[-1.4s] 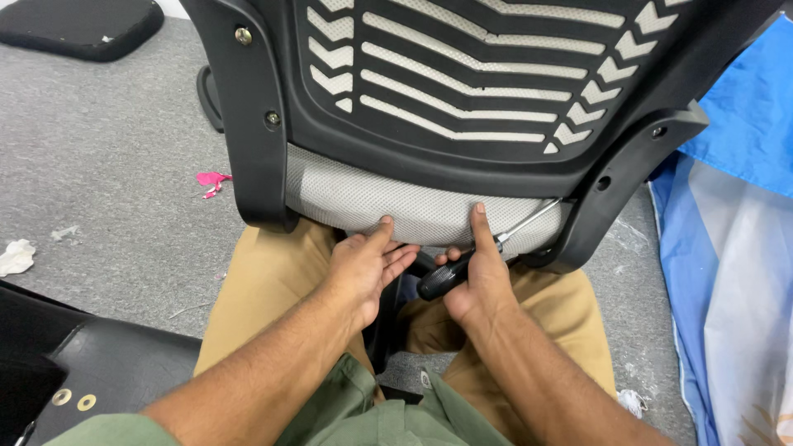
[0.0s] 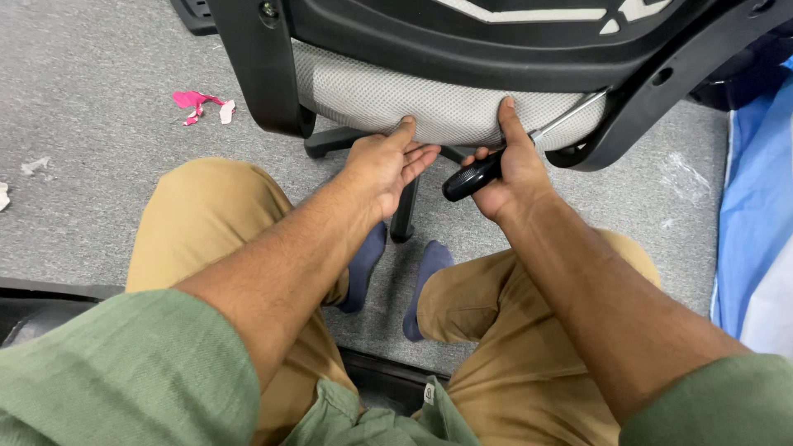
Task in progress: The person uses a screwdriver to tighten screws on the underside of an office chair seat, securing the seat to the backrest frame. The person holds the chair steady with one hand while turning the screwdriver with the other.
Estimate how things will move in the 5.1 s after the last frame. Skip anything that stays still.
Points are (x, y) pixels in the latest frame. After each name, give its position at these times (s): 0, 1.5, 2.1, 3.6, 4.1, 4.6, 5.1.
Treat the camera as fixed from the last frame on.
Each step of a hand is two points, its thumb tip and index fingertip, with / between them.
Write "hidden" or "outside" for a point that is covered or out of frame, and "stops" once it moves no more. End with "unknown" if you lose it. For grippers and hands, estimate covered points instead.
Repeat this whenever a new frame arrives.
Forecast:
black office chair with grey mesh seat: (465, 50) (484, 9) stops
black-handled screwdriver: (511, 159) (464, 189) (442, 208) (502, 235) (595, 273) (772, 420) outside
left hand: (411, 116)/(423, 134) (396, 137)/(393, 152) (347, 138)/(343, 152) (495, 237)/(487, 239) (590, 315)/(571, 282) outside/(720, 419) outside
right hand: (510, 99)/(492, 128) (444, 188)/(441, 181) (429, 211)/(426, 201) (496, 224)/(481, 231) (592, 261)/(572, 262) (772, 418)/(731, 396) outside

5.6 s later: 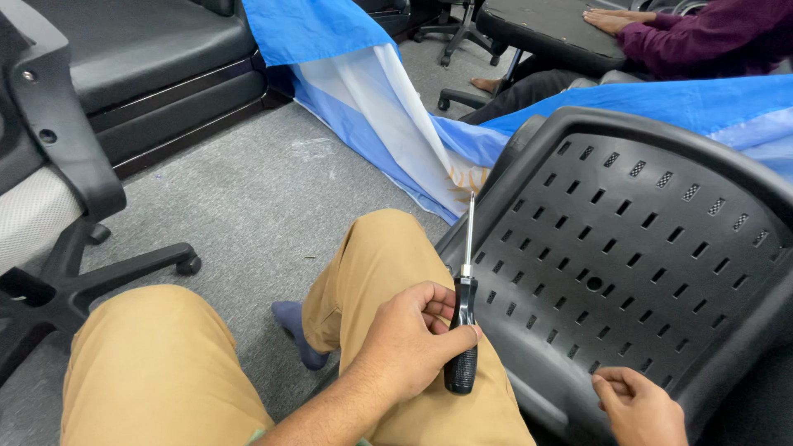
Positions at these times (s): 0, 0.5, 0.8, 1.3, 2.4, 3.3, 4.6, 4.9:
black office chair with grey mesh seat: (37, 186) (37, 186) (37, 186) (37, 186) (37, 186) (37, 186) outside outside
black-handled screwdriver: (465, 295) (486, 303) (480, 303) (471, 300) (252, 278) (139, 263) (102, 230) (100, 230)
small brass screw: hidden hidden hidden (643, 402) hidden (111, 258) (72, 232) (69, 234)
left hand: (478, 335)/(459, 311) (495, 346)/(478, 319) (492, 344)/(474, 320) (482, 340)/(467, 317) (270, 303)/(262, 290) (81, 263)/(105, 269) outside/(8, 241) outside/(6, 247)
right hand: (598, 381)/(600, 382) (636, 413)/(651, 424) (627, 405)/(649, 424) (653, 405)/(665, 414) (282, 257)/(282, 257) (118, 248)/(109, 259) (69, 237)/(78, 234) (63, 242)/(73, 235)

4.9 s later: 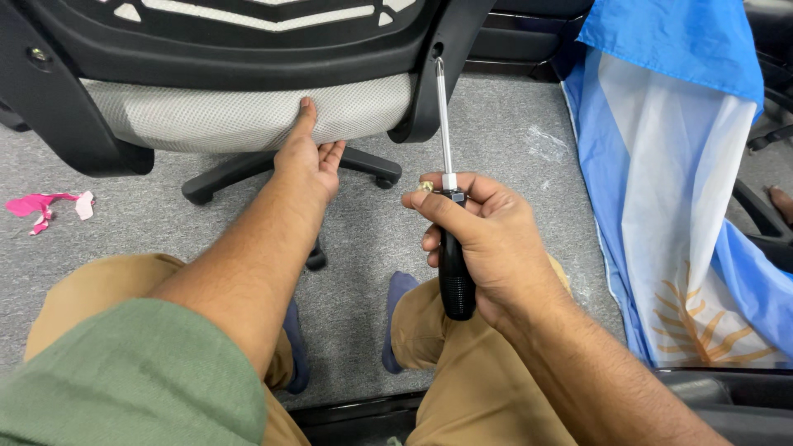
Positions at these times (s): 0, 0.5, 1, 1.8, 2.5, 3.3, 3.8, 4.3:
black office chair with grey mesh seat: (254, 62) (249, 72) (237, 80) (261, 82) (268, 101) (254, 95) (257, 101) (265, 111)
black-handled screwdriver: (451, 201) (490, 215) (514, 279) (474, 315) (460, 321) (453, 331) (457, 338) (448, 353)
small brass screw: (425, 187) (452, 198) (469, 257) (432, 295) (422, 300) (411, 314) (415, 321) (406, 334)
left hand: (307, 98)/(317, 118) (299, 139)/(308, 159) (284, 179)/(294, 190) (290, 193)/(303, 206) (297, 198)/(305, 214) (295, 190)/(315, 204) (298, 198)/(323, 211) (296, 209)/(325, 228)
right hand: (421, 195)/(422, 186) (458, 208)/(452, 197) (476, 267)/(469, 260) (437, 302)/(431, 298) (424, 310)/(420, 303) (416, 323)/(413, 313) (418, 330)/(416, 319) (407, 346)/(409, 330)

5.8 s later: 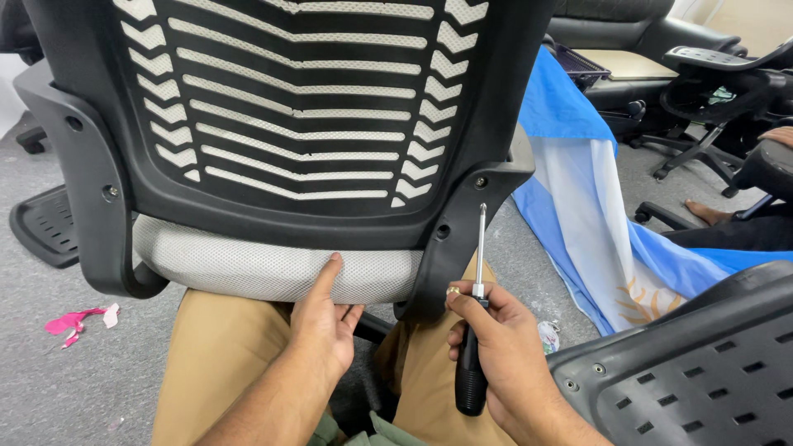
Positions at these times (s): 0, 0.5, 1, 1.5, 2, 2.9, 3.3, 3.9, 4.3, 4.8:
black-handled screwdriver: (477, 310) (485, 276) (474, 251) (467, 240) (473, 246) (475, 250) stops
small brass screw: (452, 291) (460, 258) (447, 237) stops
left hand: (336, 257)/(337, 271) (413, 286)/(404, 315) (431, 245)/(424, 230) (431, 245)/(429, 233) (437, 240)/(436, 236) (439, 237)/(441, 231) (440, 241)/(443, 225) (440, 242)/(440, 226) (444, 239)/(443, 230) (443, 240)/(436, 230)
right hand: (455, 297)/(449, 290) (461, 265)/(462, 263) (448, 245)/(450, 242) (443, 239)/(446, 235) (447, 240)/(450, 240) (446, 239)/(452, 248) (449, 237)/(448, 244) (450, 236)/(450, 243) stops

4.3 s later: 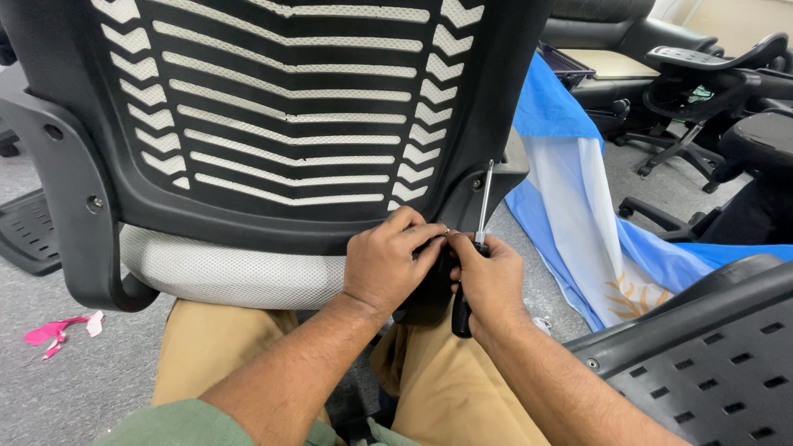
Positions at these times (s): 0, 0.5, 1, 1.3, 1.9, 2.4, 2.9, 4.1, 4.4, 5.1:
black-handled screwdriver: (477, 248) (478, 248) (476, 248) (476, 248) (477, 248) (473, 255) (479, 254) (482, 259) (483, 259) (485, 269)
right hand: (452, 236)/(452, 247) (450, 235)/(450, 242) (448, 234)/(448, 242) (449, 234)/(449, 241) (454, 245)/(448, 231) (448, 253)/(445, 237) (453, 246)/(449, 239) (459, 229)/(463, 243) (463, 227)/(462, 239) (468, 227)/(460, 238)

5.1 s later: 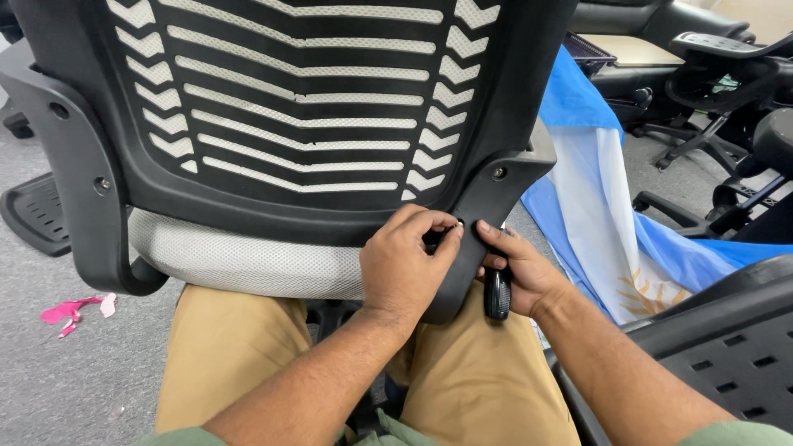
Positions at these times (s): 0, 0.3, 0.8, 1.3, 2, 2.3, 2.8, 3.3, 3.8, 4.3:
black-handled screwdriver: (498, 266) (498, 269) (499, 271) (498, 266) (500, 266) (499, 258) (512, 254) (507, 263) (518, 260) (520, 259)
left hand: (458, 229)/(450, 226) (460, 228)/(454, 225) (457, 228)/(432, 231) (441, 237)/(431, 236) (410, 226)/(415, 238) (422, 222)/(427, 229) (404, 213)/(417, 240) (466, 222)/(429, 224) (471, 217)/(435, 219) (468, 225)/(431, 228)
right hand: (482, 223)/(473, 234) (480, 219)/(477, 231) (479, 212)/(475, 227) (464, 222)/(472, 232) (468, 217)/(470, 225) (474, 209)/(472, 220) (478, 205)/(476, 212) (479, 211)/(476, 221) (477, 215)/(483, 216) (479, 216)/(483, 218)

